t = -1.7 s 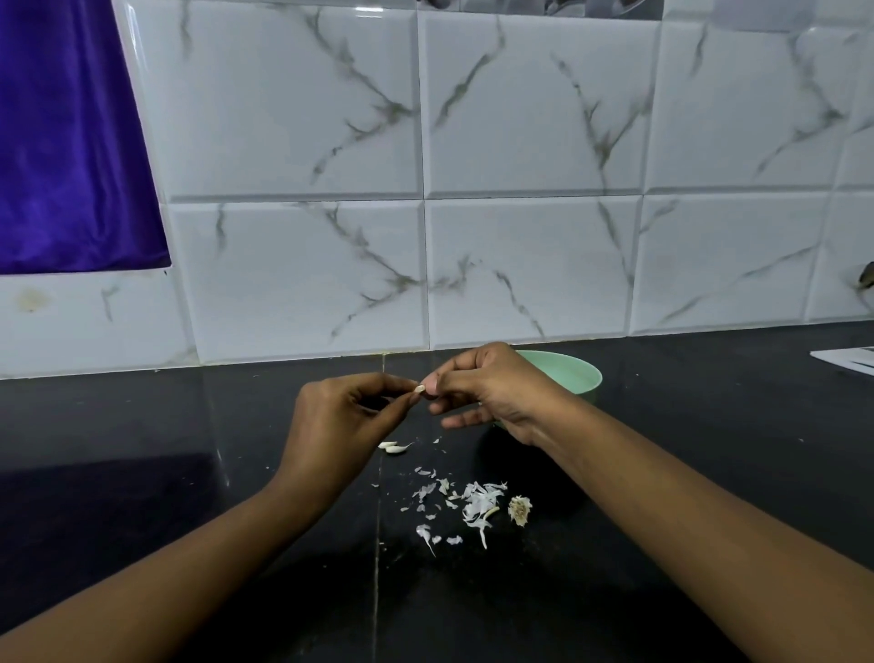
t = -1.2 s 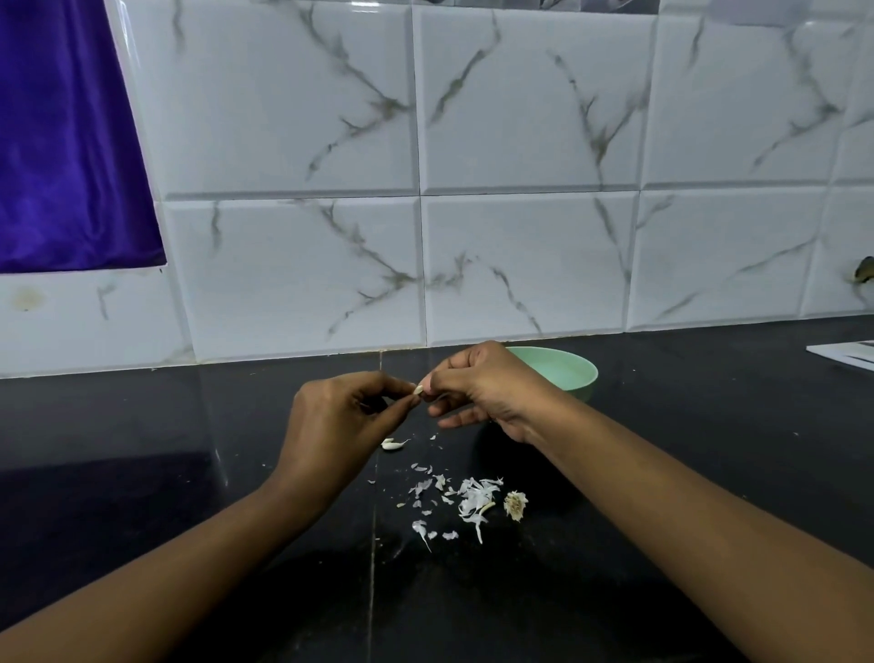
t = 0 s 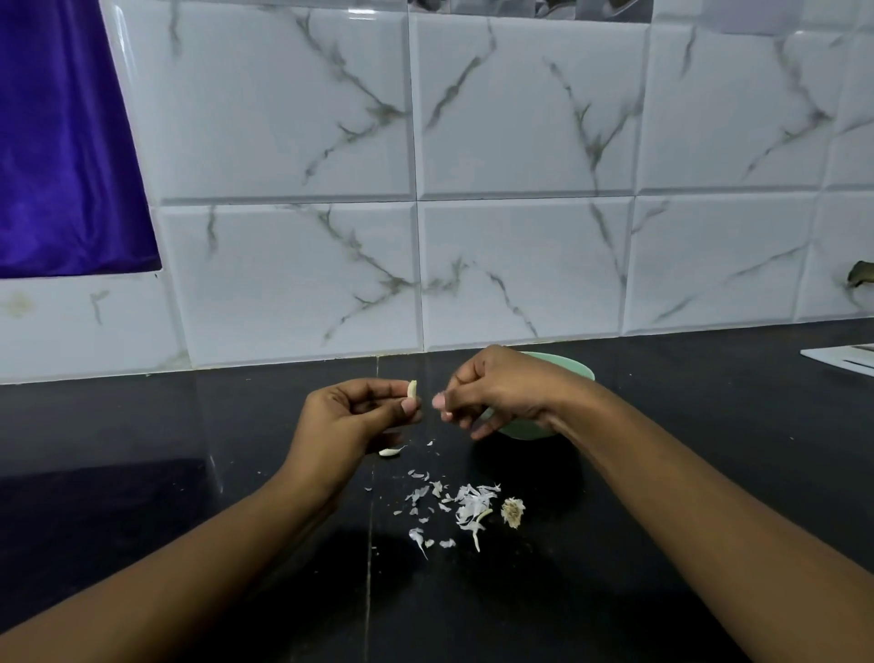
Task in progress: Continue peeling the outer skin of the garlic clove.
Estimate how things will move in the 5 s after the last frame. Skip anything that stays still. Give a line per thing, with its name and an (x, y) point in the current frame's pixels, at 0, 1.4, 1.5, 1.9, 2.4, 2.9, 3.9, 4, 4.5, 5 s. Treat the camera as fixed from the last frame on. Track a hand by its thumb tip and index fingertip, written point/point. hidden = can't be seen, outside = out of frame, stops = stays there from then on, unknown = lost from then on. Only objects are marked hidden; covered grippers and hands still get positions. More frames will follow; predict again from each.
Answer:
left hand: (414, 406)/(413, 391) (407, 399)/(411, 390) (406, 398)/(410, 390) (407, 396)/(412, 390) (408, 399)/(413, 389) (404, 399)/(415, 391) (404, 393)/(408, 403) (400, 390)/(405, 398) (398, 387)/(402, 392) (398, 383)/(407, 394)
right hand: (427, 405)/(443, 415) (429, 370)/(429, 367) (426, 377)/(426, 368) (422, 387)/(419, 381) (401, 398)/(415, 395) (438, 367)/(443, 396) (423, 389)/(427, 405) (423, 383)/(424, 399) (409, 391)/(425, 396) (450, 393)/(430, 397)

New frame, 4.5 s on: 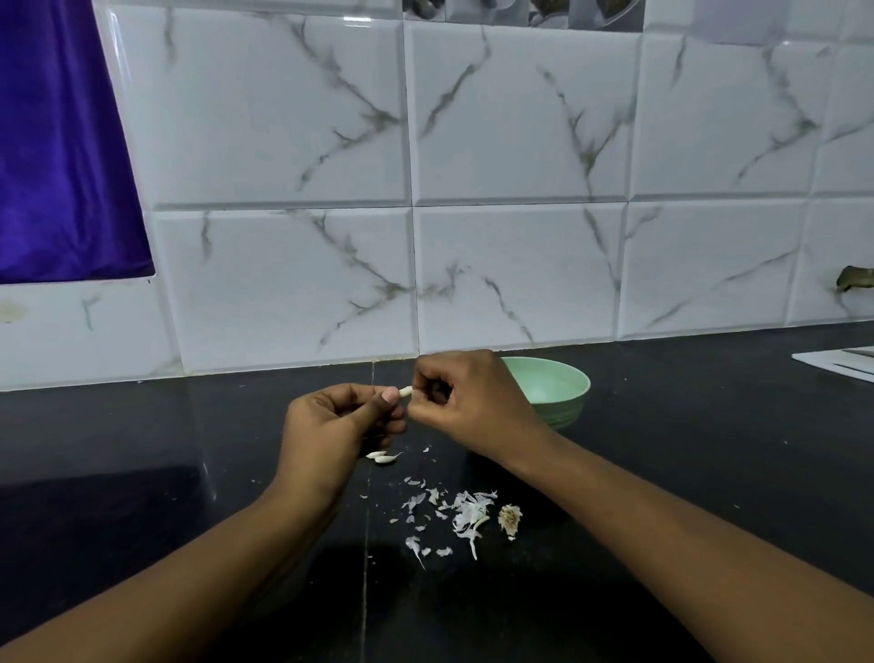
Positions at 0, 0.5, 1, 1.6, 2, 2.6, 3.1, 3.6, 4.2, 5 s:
larger garlic clove: (406, 392) (406, 389) (411, 398) (412, 392) (413, 401) (417, 409) (411, 411) (415, 454) (425, 457) (425, 457)
small thin garlic clove: hidden hidden hidden hidden hidden (429, 388) (437, 395) (444, 406) (436, 411) (425, 396)
left hand: (394, 394)/(398, 399) (394, 390)/(403, 401) (402, 394)/(404, 403) (404, 398)/(408, 395) (411, 409)/(410, 406) (412, 415)/(414, 407) (403, 417)/(407, 410) (414, 442)/(417, 435) (419, 406)/(425, 399) (420, 401)/(421, 406)
right hand: (405, 398)/(421, 402) (446, 400)/(426, 404) (412, 402)/(412, 392) (414, 388)/(415, 385) (417, 391)/(416, 395) (420, 371)/(432, 394) (425, 375)/(448, 400) (438, 394)/(446, 402) (436, 407)/(436, 401) (419, 388)/(418, 374)

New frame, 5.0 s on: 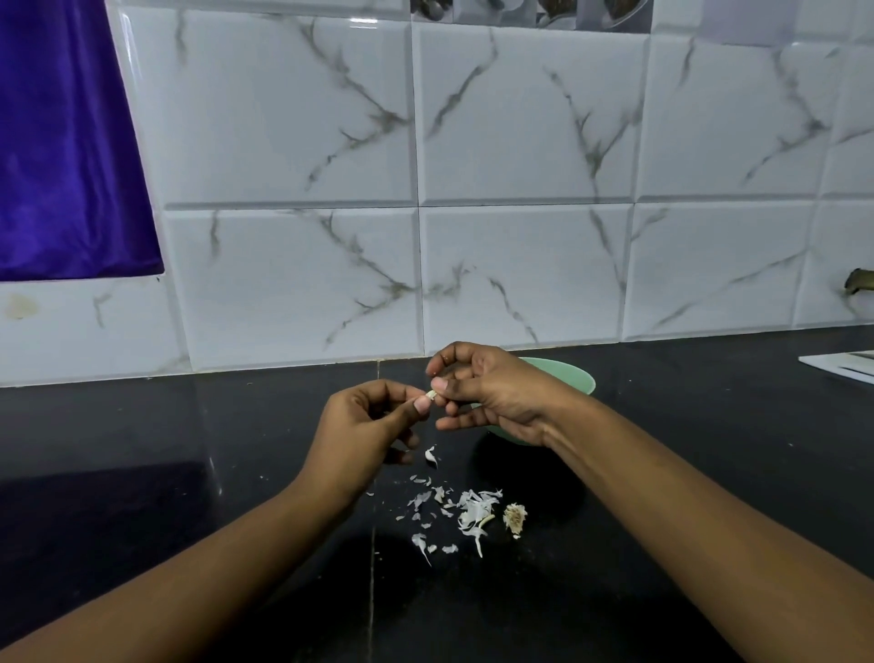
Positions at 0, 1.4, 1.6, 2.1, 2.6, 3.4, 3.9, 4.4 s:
small thin garlic clove: (432, 395) (422, 388) (433, 379) (430, 401) (427, 394) (417, 400) (420, 413) (436, 399)
left hand: (427, 400)/(427, 405) (403, 387)/(410, 400) (400, 383)/(410, 416) (426, 404)/(427, 404) (422, 411)/(426, 408) (420, 405)/(420, 414) (418, 425)/(416, 428) (422, 406)/(416, 437)
right hand: (426, 387)/(425, 373) (417, 384)/(423, 395) (430, 374)/(432, 387) (424, 397)/(426, 399) (420, 383)/(424, 389) (421, 378)/(415, 394) (411, 400)/(420, 409) (429, 382)/(437, 406)

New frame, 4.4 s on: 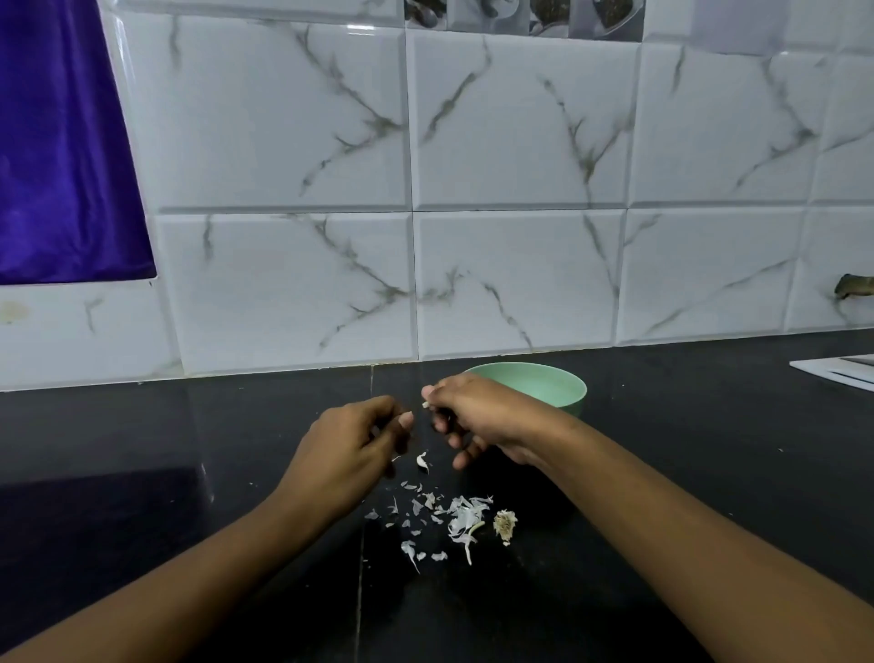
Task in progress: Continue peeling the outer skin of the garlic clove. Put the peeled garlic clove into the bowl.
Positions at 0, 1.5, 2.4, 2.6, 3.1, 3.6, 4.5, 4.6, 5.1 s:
left hand: (413, 411)/(406, 443) (420, 438)/(406, 459) (407, 438)/(406, 450) (407, 437)/(407, 449) (413, 447)/(409, 460) (413, 445)/(411, 457) (424, 436)/(404, 454) (432, 419)/(419, 432) (400, 431)/(428, 414)
right hand: (419, 388)/(427, 412) (415, 399)/(410, 420) (434, 392)/(416, 394) (446, 387)/(432, 387) (530, 360)/(512, 363) (531, 341)/(520, 357) (459, 421)/(422, 442) (450, 417)/(417, 437) (438, 418)/(440, 420)

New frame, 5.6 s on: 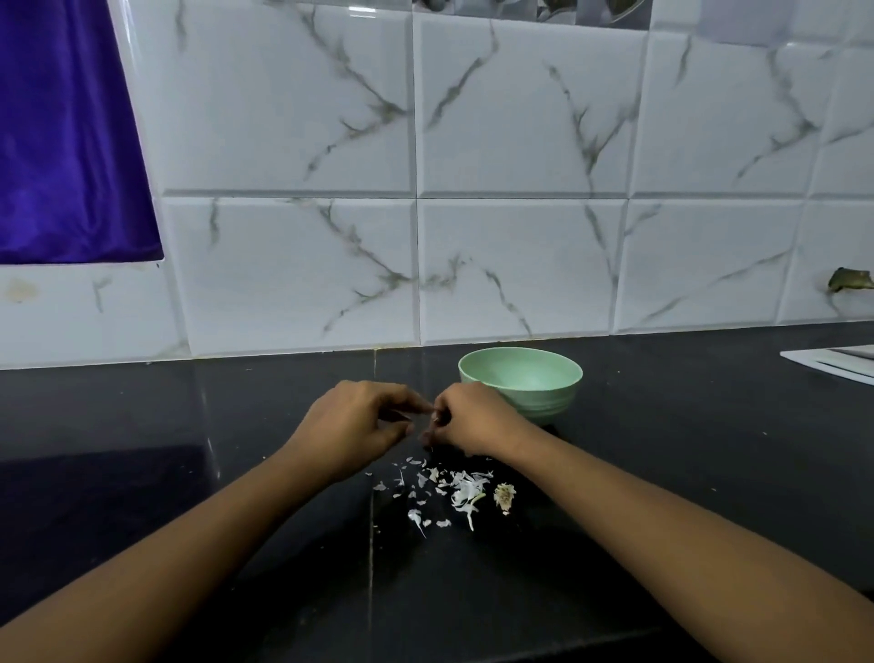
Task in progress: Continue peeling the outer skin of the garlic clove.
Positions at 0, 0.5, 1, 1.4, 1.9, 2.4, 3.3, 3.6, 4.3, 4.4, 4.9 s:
larger garlic clove: (427, 427) (427, 417) (433, 397) (430, 391) (415, 376) (408, 373) (410, 369) (407, 369) (407, 368) (408, 368) (405, 382)
left hand: (416, 431)/(435, 414) (406, 427)/(401, 440) (430, 413)/(406, 422) (423, 384)/(386, 429) (405, 380)/(407, 370) (396, 376)/(402, 367) (398, 373)/(402, 362) (396, 372)/(400, 363) (393, 371)/(397, 373) (395, 372)/(397, 371) (398, 386)/(406, 389)
right hand: (424, 433)/(434, 431) (436, 422)/(434, 416) (440, 401)/(438, 395) (435, 399)/(431, 387) (412, 386)/(416, 376) (414, 374)/(420, 381) (410, 374)/(413, 386) (412, 370)/(417, 378) (416, 364)/(417, 376) (414, 367)/(417, 380) (416, 369)/(422, 373)

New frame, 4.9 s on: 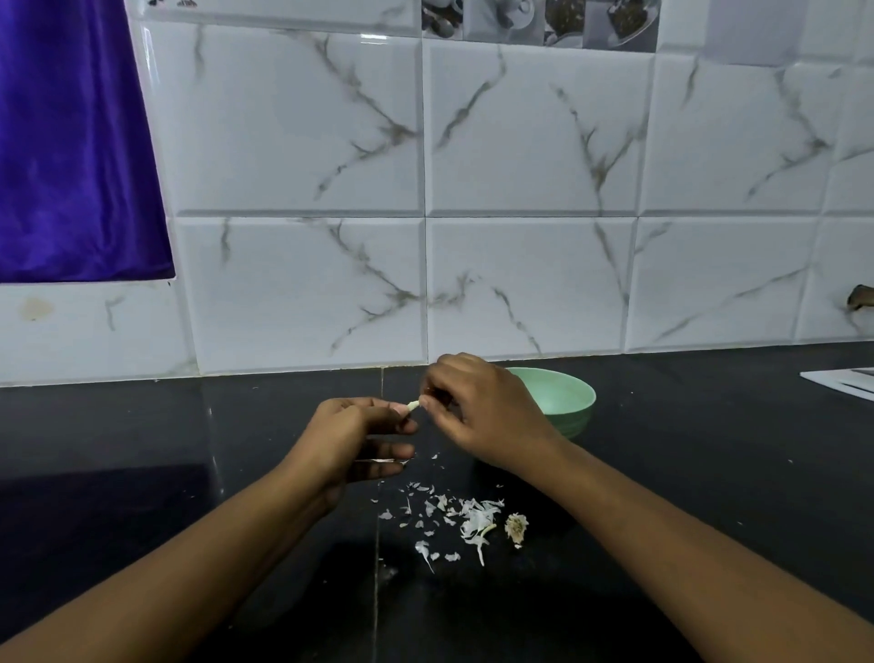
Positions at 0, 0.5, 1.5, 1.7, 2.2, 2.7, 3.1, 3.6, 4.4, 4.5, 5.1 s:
left hand: (405, 410)/(413, 412) (401, 411)/(409, 413) (401, 394)/(403, 399) (400, 394)/(404, 399) (396, 398)/(397, 405) (387, 394)/(393, 398) (400, 397)/(399, 418) (412, 400)/(416, 418) (414, 398)/(420, 399) (414, 400)/(423, 399) (405, 412)/(414, 420)
right hand: (424, 392)/(430, 397) (423, 395)/(426, 406) (428, 393)/(431, 403) (428, 394)/(434, 403) (420, 436)/(429, 427) (413, 415)/(422, 419) (447, 432)/(445, 430) (425, 412)/(421, 402) (425, 403)/(419, 417) (426, 400)/(421, 415) (420, 421)/(418, 418)

